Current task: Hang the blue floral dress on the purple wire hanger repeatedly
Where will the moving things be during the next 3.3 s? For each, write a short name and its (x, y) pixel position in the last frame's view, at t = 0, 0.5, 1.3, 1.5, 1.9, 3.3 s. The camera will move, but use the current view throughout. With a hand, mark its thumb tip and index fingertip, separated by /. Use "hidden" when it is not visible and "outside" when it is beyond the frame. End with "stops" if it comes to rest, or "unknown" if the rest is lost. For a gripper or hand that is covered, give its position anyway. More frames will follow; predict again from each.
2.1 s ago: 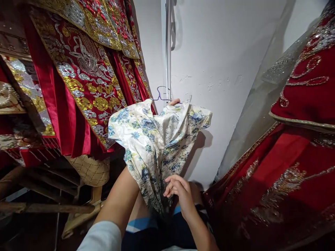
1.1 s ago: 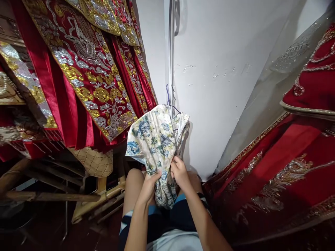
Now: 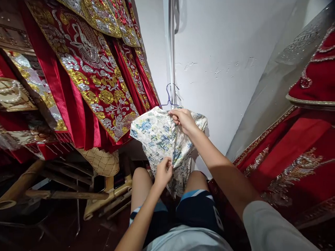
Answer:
blue floral dress: (167, 143) (171, 150) (177, 149) (181, 154) (187, 164) (162, 145)
left hand: (172, 164)/(173, 163) (169, 114)/(169, 117) (148, 147)/(148, 145) (157, 151)/(158, 152) (190, 163)/(193, 167) (142, 127)/(143, 130)
right hand: (171, 111)/(171, 114) (171, 117)/(175, 121) (177, 153)/(180, 157) (187, 163)/(189, 169) (189, 150)/(178, 156) (184, 130)/(189, 133)

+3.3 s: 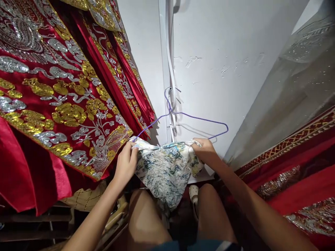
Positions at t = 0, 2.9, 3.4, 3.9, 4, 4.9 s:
blue floral dress: (166, 169) (182, 167) (178, 170) (173, 169) (176, 170) (178, 167)
purple wire hanger: (175, 123) (181, 109) (176, 123) stops
left hand: (136, 147)/(137, 151) (151, 181)/(158, 171) (179, 197)/(172, 182) (188, 206)/(179, 186) (189, 205)/(180, 186) (194, 194)/(194, 205)
right hand: (191, 144)/(198, 149) (240, 129)/(235, 133) (214, 192)/(200, 199) (190, 193)/(197, 201) (191, 195)/(203, 205) unknown

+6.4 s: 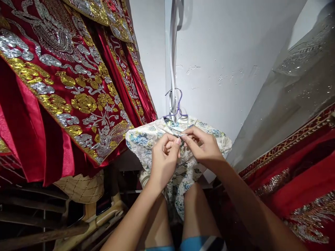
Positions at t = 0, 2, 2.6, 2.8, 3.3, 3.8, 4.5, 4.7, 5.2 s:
blue floral dress: (181, 164) (178, 174) (183, 185) (182, 191) (186, 189) (170, 170) (171, 168) (171, 169) (174, 173)
left hand: (182, 140)/(181, 147) (145, 151)/(145, 145) (186, 187)/(189, 176) (178, 184)/(183, 176) (177, 182)/(167, 190) (134, 159)/(131, 166) (122, 136)/(127, 137) (117, 143)/(122, 145) (145, 123)/(151, 124)
right hand: (184, 138)/(181, 138) (233, 161)/(238, 163) (179, 156)/(175, 165) (174, 165)/(177, 166) (196, 156)/(192, 154) (185, 137)/(182, 137) (199, 140)/(210, 147) (198, 141)/(208, 148) (195, 148)/(206, 156)

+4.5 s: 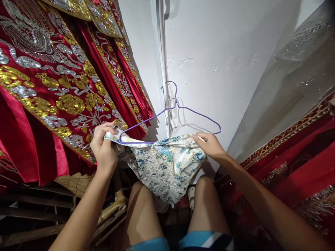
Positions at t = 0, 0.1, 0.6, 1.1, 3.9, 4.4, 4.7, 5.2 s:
blue floral dress: (163, 165) (163, 167) (166, 171) (176, 167) (160, 164) (156, 160) (152, 158) (155, 158)
purple wire hanger: (174, 119) (174, 119) (174, 119) (172, 119) (162, 119) stops
left hand: (112, 136)/(118, 136) (107, 143)/(113, 145) (135, 122)/(141, 122) (138, 124)/(141, 128) unknown
right hand: (193, 136)/(204, 143) (192, 138)/(203, 144) (188, 145)/(199, 152) (216, 142)/(216, 124) (181, 190)/(185, 192) (171, 206)/(171, 208) (169, 202)/(168, 207) (174, 199)/(176, 206)

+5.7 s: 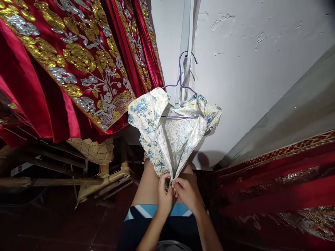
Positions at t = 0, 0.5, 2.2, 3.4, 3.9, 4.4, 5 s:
blue floral dress: (172, 132) (176, 135) (174, 137) (187, 171) (176, 184) (172, 162) (172, 153)
left hand: (171, 183)/(171, 176) (173, 181)/(176, 185) (179, 101)/(180, 103) (186, 160)/(188, 164) (179, 158)/(184, 153) (156, 167)/(148, 172) (138, 135)/(138, 138)
right hand: (171, 182)/(172, 189) (171, 178)/(173, 187) (182, 111)/(183, 116) unknown

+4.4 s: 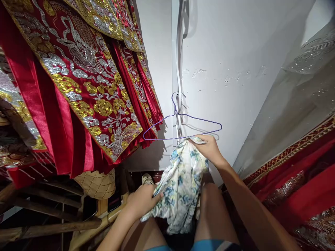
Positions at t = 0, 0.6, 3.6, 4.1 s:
blue floral dress: (180, 185) (178, 175) (142, 201) (156, 200)
purple wire hanger: (180, 125) (180, 125) (126, 161) (149, 166)
left hand: (164, 193)/(156, 200) (145, 161)/(145, 164) (145, 135)/(148, 143) (172, 156)/(173, 153)
right hand: (189, 142)/(190, 145) (194, 140)/(201, 148) (195, 168)/(185, 158) (215, 151)/(213, 157)

